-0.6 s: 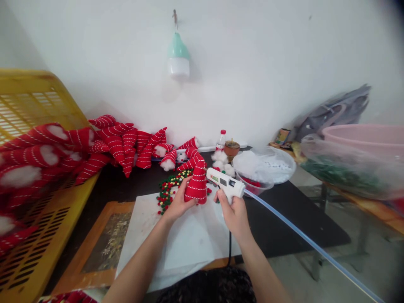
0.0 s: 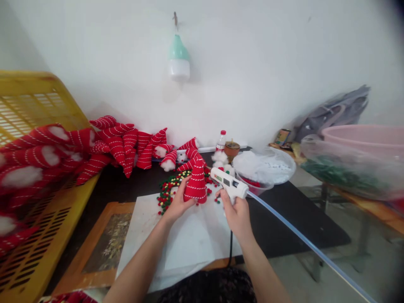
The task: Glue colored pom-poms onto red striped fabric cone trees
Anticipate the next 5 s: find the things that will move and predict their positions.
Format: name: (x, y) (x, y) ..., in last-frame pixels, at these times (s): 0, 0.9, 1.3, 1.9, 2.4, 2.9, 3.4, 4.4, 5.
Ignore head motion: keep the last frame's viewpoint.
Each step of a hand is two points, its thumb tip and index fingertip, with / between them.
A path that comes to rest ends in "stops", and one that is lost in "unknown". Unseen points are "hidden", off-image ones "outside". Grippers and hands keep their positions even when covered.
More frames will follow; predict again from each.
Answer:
red striped cone tree being decorated: (196, 184) (186, 176) (190, 180) (193, 181) (193, 182) (193, 182) (192, 184) (189, 179) (187, 179)
white hot glue gun: (230, 183) (225, 220) stops
left hand: (199, 198)/(192, 175) (190, 187)/(181, 173) (194, 191)/(186, 175) (195, 195)/(189, 176) (195, 195)/(189, 176) (195, 195)/(189, 177) (195, 195)/(189, 177) (192, 190)/(184, 175) (192, 189)/(184, 175)
right hand: (222, 191)/(218, 195) (215, 193)/(212, 195) (213, 181)/(209, 181) (205, 164)/(204, 164) (206, 171)/(206, 170) (200, 176)/(198, 176) (196, 177)/(192, 180) (200, 182)/(197, 182) (195, 185)/(193, 188)

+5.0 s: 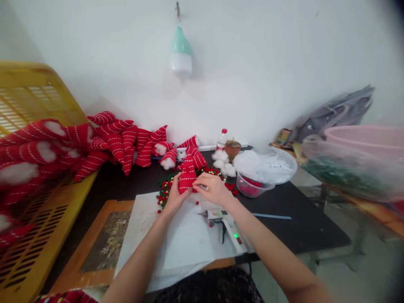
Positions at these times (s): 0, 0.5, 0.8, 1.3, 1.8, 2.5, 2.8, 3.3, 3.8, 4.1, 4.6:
green pom-pom: hidden hidden hidden hidden hidden (199, 170) (199, 171) (196, 170) (193, 168) stops
right hand: (195, 184)/(193, 187) (197, 171)/(189, 173) (198, 172)/(193, 173) (218, 181)/(212, 185) (206, 182)/(202, 181) (200, 173)/(199, 174) (199, 173)/(197, 171) (212, 162)/(210, 165) (202, 175)/(199, 172) (215, 178)/(212, 180) (206, 185)/(205, 186)

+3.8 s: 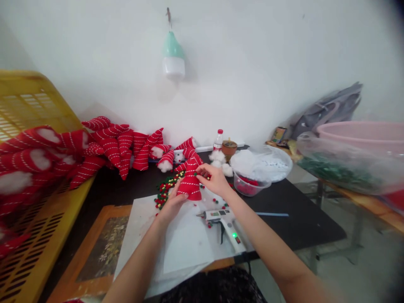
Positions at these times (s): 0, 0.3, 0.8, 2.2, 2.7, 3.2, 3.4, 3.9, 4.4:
red striped cone tree being decorated: (190, 183) (185, 177) (184, 178) (192, 183) (182, 176) (180, 175) (181, 176) (183, 179) (178, 176)
white pom-pom: hidden hidden hidden hidden hidden (197, 183) (195, 181) (187, 178) (182, 175)
left hand: (188, 194)/(185, 176) (183, 189)/(180, 174) (183, 189)/(179, 174) (192, 196)/(187, 178) (185, 188)/(178, 175) (182, 187)/(175, 174) (183, 187)/(177, 174) (185, 190)/(179, 174) (181, 186)/(173, 173)
right hand: (199, 176)/(196, 174) (213, 179)/(210, 181) (204, 186)/(203, 187) (200, 164)/(198, 164) (207, 175)/(201, 177) (203, 185)/(199, 186) (196, 181)/(195, 181) (190, 176)/(187, 177) (197, 176)/(198, 174)

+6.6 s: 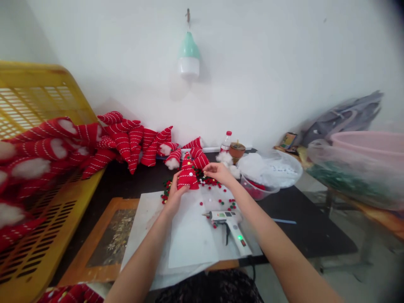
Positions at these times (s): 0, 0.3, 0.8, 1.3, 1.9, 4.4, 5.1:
white pom-pom: (191, 174) (189, 173) (190, 174) (182, 170) (189, 173) hidden hidden
yellow pom-pom: (189, 163) (188, 162) (188, 162) (180, 161) hidden hidden hidden
left hand: (189, 185)/(182, 171) (188, 185)/(183, 170) (189, 185)/(184, 171) (183, 182)/(179, 172) (188, 183)/(180, 171) outside (195, 170)/(194, 157)
right hand: (202, 173)/(203, 172) (198, 174)/(199, 172) (196, 175)/(195, 176) (205, 179)/(201, 181) (203, 182)/(201, 182) (255, 227)/(251, 213) (220, 182)/(224, 174)

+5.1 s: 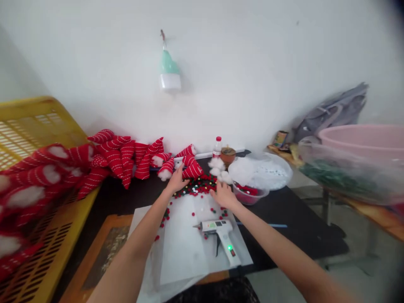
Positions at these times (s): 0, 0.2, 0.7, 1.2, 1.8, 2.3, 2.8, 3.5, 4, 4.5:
large clump of white stuffing: (219, 170) (219, 170) (212, 166) (219, 164) (211, 165) (204, 161) (196, 147) (199, 146) (194, 146) (194, 146)
small tuft of white stuffing: (179, 162) (179, 162) (179, 162) (179, 162) (179, 162) (179, 162) (179, 162) (179, 162) (179, 162) (182, 187)
red striped fabric cone: (143, 167) (143, 167) (133, 182) (131, 174) stops
left hand: (188, 180)/(186, 167) (180, 179)/(181, 170) (154, 181)/(148, 172) (202, 159)/(203, 159) (193, 169)/(196, 172) (194, 178)/(197, 178) (193, 178)/(194, 176) (197, 165)/(198, 163) (180, 167)/(179, 160) (181, 184)/(183, 179)
right hand: (212, 190)/(216, 182) (205, 188)/(208, 184) (213, 170)/(211, 166) (222, 155)/(218, 156) (215, 156)/(213, 156) (209, 154)/(205, 153) (199, 142)/(195, 143) (206, 153)/(208, 153) (190, 161)/(192, 158) unknown

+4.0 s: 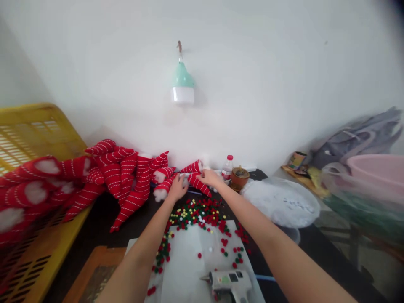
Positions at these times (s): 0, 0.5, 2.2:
small tuft of white stuffing: (184, 179) (187, 215) (187, 224)
red striped fabric cone: (199, 184) hidden (207, 216)
red striped fabric cone: (193, 167) (193, 167) (182, 192)
red striped fabric cone: (165, 188) (165, 188) (130, 206)
left hand: (185, 186)/(185, 176) (186, 210)/(189, 203) (119, 209)/(122, 209)

